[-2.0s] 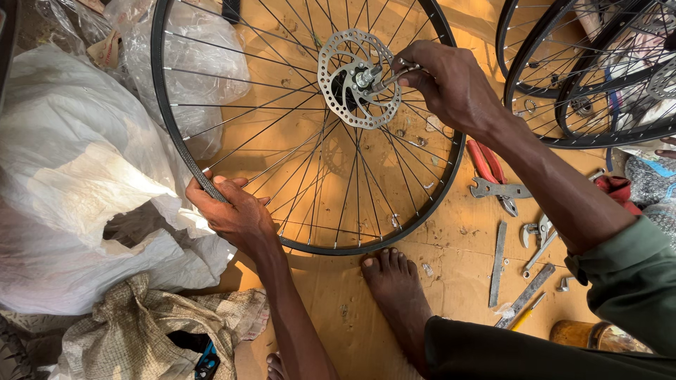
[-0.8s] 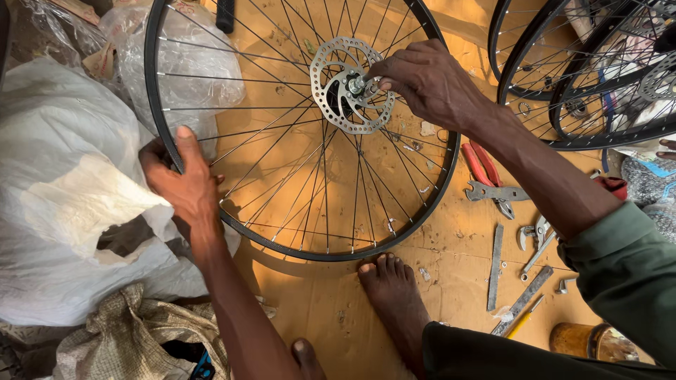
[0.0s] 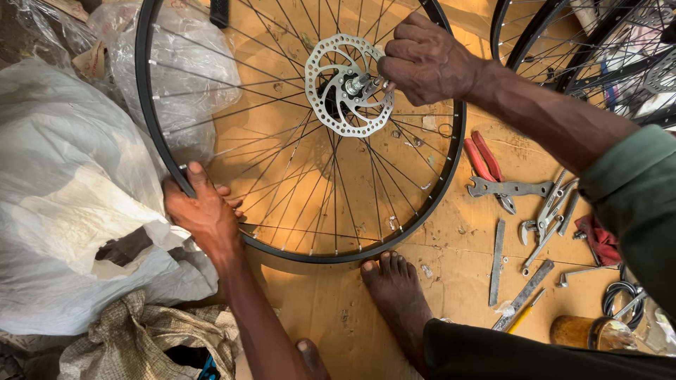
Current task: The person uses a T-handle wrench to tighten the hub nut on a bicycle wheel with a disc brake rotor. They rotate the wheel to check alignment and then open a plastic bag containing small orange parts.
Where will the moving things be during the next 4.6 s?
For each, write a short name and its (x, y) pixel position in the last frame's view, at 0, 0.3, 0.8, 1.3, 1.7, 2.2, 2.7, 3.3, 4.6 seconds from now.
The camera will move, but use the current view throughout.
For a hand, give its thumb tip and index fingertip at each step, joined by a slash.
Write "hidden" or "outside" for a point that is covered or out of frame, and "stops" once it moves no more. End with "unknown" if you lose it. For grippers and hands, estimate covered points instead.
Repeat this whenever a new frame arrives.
metal T-handle wrench: (380, 82) (380, 79) (375, 76) (384, 63) (378, 69) (365, 59) (399, 77) (386, 78) (375, 74)
left hand: (191, 156)/(189, 166) (210, 184)/(209, 195) (212, 183)/(212, 194) (207, 177)/(208, 187) (206, 170)/(205, 182) (208, 169)/(205, 181) (205, 174)/(206, 184) (208, 175)/(206, 183) (194, 177)/(211, 184)
right hand: (380, 85)/(392, 72) (381, 70)/(397, 72) (374, 59)/(392, 74) (376, 83)/(379, 72) (380, 79)/(386, 75) (382, 56)/(390, 55) (386, 88)/(388, 83) (379, 90)/(379, 81) (376, 76)/(370, 58)

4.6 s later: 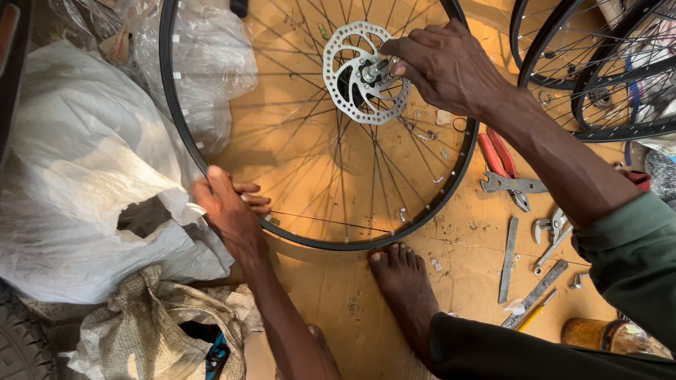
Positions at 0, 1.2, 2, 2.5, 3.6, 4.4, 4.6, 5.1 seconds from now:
metal T-handle wrench: (392, 65) (390, 64) (424, 43) (408, 67) (391, 71) (399, 75) stops
left hand: (211, 165)/(226, 173) (224, 170)/(234, 173) (223, 166)/(231, 171) (221, 164)/(232, 171) (195, 125)/(205, 136) (213, 143)/(215, 154) (214, 151)/(220, 161) (214, 150)/(221, 160)
right hand: (393, 67)/(387, 50) (386, 57)/(407, 64) (404, 62)/(405, 65) (398, 80)/(398, 75) (398, 76)/(395, 65) (393, 73)/(418, 73) (393, 74)/(420, 74) (392, 95)/(401, 80)

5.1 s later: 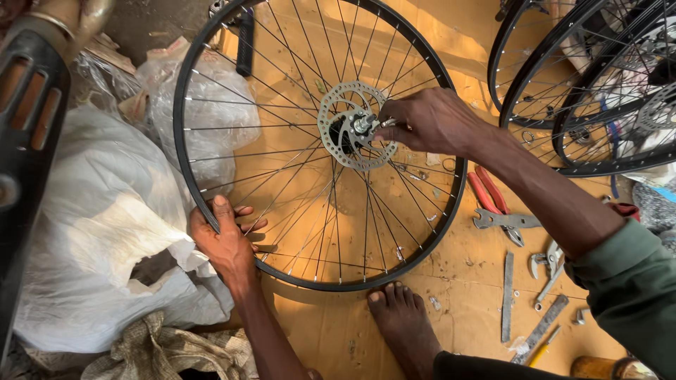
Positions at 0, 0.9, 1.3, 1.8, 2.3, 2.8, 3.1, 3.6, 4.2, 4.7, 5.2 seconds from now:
black bicycle wheel with disc rotor: (327, 138) (328, 136) (327, 129) (346, 131) (360, 127) (387, 126) (392, 135) (390, 146) stops
metal T-handle wrench: (386, 123) (384, 92) (451, 171) (544, 218) (528, 280) (528, 280) (528, 280) hidden hidden hidden hidden
white woven sack: (111, 237) (111, 237) (111, 237) (111, 237) (111, 237) (111, 237) (111, 237) (111, 237) (128, 228) (136, 236) (150, 222)
crumpled clear plastic wrapping: (198, 116) (198, 116) (198, 116) (198, 116) (198, 116) (198, 116) (198, 116) (222, 125) (219, 111) (237, 164) (218, 138)
left hand: (217, 196)/(224, 204) (217, 188)/(223, 197) (223, 178)/(233, 186) (300, 238)/(309, 239) (341, 347)/(325, 345) (343, 349)/(330, 349) (336, 348)/(326, 350) (241, 269)/(194, 265) (212, 261)/(136, 290) (216, 256)/(141, 279) (211, 248)/(151, 285)
right hand: (383, 140)/(391, 126) (399, 94)/(407, 88) (441, 172)/(439, 167) (529, 223)/(529, 227) (354, 230)/(345, 240) (392, 261)/(377, 233) (262, 138)/(212, 73) (233, 138)/(149, 78) (203, 91)/(158, 66) (221, 204)/(171, 123) (196, 150)/(184, 114)

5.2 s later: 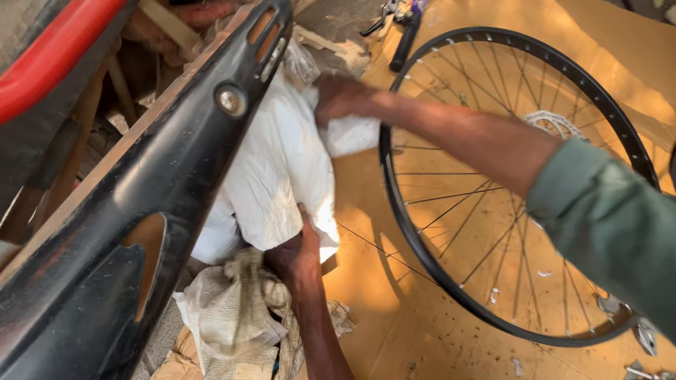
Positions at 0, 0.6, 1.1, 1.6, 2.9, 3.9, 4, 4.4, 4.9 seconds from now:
white woven sack: (275, 174) (288, 181) (267, 170) (300, 179) (311, 147) (293, 120) (288, 126) (274, 117) (274, 117)
crumpled clear plastic wrapping: (343, 121) (337, 98) (459, 0) (412, 270) hidden hidden hidden hidden hidden
beige woven sack of parts: (238, 317) (238, 317) (238, 317) (238, 317) (238, 317) (257, 304) (262, 300) outside hidden
left hand: (304, 216)/(248, 228) (309, 225)/(261, 230) (308, 206)/(273, 206) (270, 237)/(271, 207) (312, 232)/(261, 213) (298, 326)/(218, 295) (276, 313)/(233, 291) outside/(351, 367) (238, 296)/(216, 286)
right hand: (322, 126)/(323, 92) (311, 91)/(307, 53) outside (455, 291)/(429, 236) (307, 178)/(301, 149) (272, 150)/(265, 106) (293, 172)/(289, 135) outside/(218, 348) outside

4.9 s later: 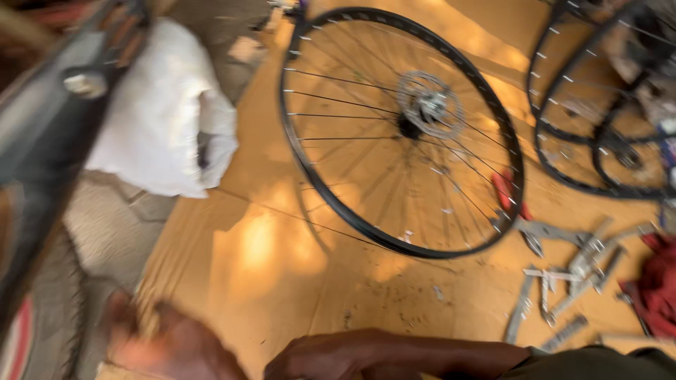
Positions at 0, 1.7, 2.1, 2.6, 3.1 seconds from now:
black bicycle wheel with disc rotor: (405, 131) (408, 140) (378, 147) (373, 142) (381, 184)
red-handled pliers: (512, 203) (533, 184) (615, 240) (671, 316) (671, 316)
flat grey multi-spanner: (549, 232) (530, 220) (622, 260) (599, 258) (599, 258)
left hand: (167, 291)/(145, 288) (278, 217)/(241, 207) (271, 236)/(223, 221) (260, 225)/(221, 207) (278, 258)/(242, 242)
right hand: outside (512, 249)/(521, 230) (581, 283)/(563, 257) (573, 345)/(549, 305) (428, 368)/(428, 350)

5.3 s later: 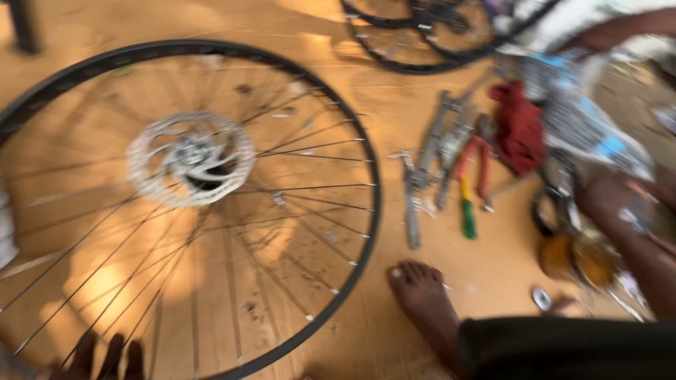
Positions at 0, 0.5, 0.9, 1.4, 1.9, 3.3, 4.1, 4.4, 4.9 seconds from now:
black bicycle wheel with disc rotor: (180, 201) (197, 193) (175, 177) stops
clear plastic bag of orange parts: (637, 206) (613, 154) (596, 116) (445, 186) (433, 132) (373, 107) (340, 126) (344, 147) (358, 139)
left hand: (33, 363)/(46, 357) outside/(67, 364) (57, 323)/outside (400, 196)/(406, 135) (435, 183)/(414, 162) (334, 126)/(333, 120) (344, 141)/(333, 139) (369, 149)/(362, 143) (376, 136)/(375, 130)
right hand: (399, 283)/(393, 270) (404, 277)/(401, 266) (392, 276)/(388, 267) (480, 155)/(477, 135) (468, 118)/(469, 103) (419, 119)/(409, 108) (392, 139)/(394, 111) (382, 144)/(375, 126) (390, 133)/(388, 123)

